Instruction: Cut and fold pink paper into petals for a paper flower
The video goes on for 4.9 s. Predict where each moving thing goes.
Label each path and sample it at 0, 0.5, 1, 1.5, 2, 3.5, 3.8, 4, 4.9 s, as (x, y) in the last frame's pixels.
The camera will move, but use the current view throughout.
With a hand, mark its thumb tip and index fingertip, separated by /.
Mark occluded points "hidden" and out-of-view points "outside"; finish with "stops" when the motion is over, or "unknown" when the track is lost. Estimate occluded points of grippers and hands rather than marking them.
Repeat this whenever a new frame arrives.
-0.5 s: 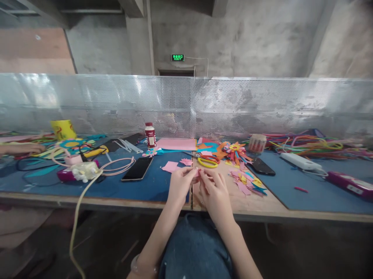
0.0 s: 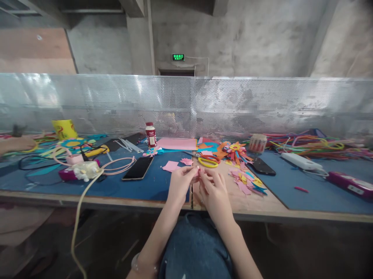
small folded pink paper piece: (199, 170) (201, 172) (198, 176) (205, 174) stops
left hand: (199, 168)/(200, 170) (200, 169)/(201, 169) (201, 170)/(201, 175) (202, 171)/(203, 175) (205, 173)/(206, 174) (207, 175)/(208, 176) stops
right hand: (202, 183)/(197, 170) (207, 171)/(202, 174) (204, 174)/(199, 179) (210, 171)/(205, 175) (208, 171)/(205, 176) (208, 172)/(207, 174) (208, 171)/(207, 171) (208, 172)/(207, 171) (209, 173)/(204, 174)

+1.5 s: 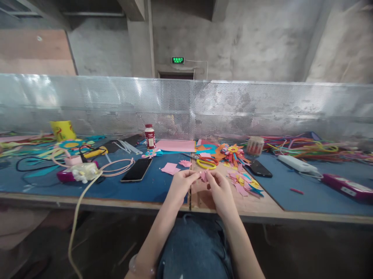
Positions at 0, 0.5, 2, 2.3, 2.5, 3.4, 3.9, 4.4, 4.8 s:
left hand: (200, 173)/(201, 177) (203, 175)/(204, 176) (204, 177)/(206, 178) (204, 176)/(205, 178) (206, 179)/(207, 179) stops

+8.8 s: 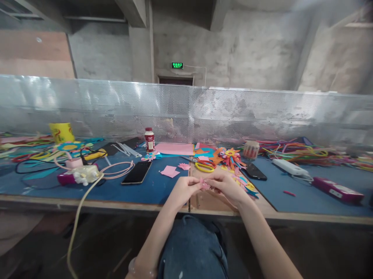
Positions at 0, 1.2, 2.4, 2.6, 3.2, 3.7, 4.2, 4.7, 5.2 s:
small folded pink paper piece: (205, 184) (204, 186) (202, 179) (201, 177) (203, 179) (204, 181) stops
left hand: (205, 183)/(208, 186) (204, 182)/(208, 185) (201, 175)/(202, 179) (198, 173)/(199, 175) (202, 177)/(203, 177) (203, 179)/(205, 179) stops
right hand: (206, 180)/(201, 185) (205, 179)/(202, 183) (206, 178)/(202, 177) (202, 178)/(201, 178) (205, 180)/(202, 188) (206, 181)/(204, 190) stops

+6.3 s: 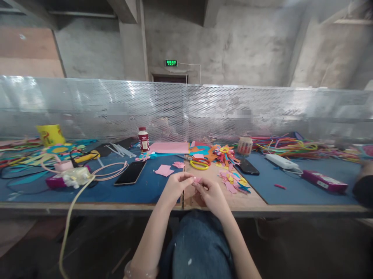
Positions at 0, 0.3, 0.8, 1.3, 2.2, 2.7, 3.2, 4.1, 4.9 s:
right hand: (194, 182)/(196, 191) (195, 181)/(196, 191) (194, 182)/(196, 192) (198, 179)/(197, 189) (201, 178)/(197, 180) stops

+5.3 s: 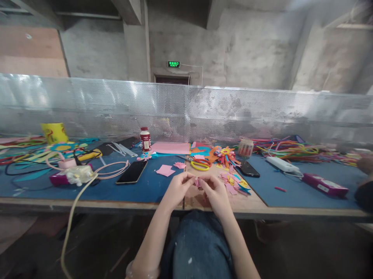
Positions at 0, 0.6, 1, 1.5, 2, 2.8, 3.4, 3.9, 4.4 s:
left hand: (197, 177)/(198, 183) (198, 180)/(199, 183) (194, 179)/(195, 180) (199, 181)/(198, 180) (197, 181)/(197, 180) (199, 182)/(198, 182) (199, 183)/(200, 181) stops

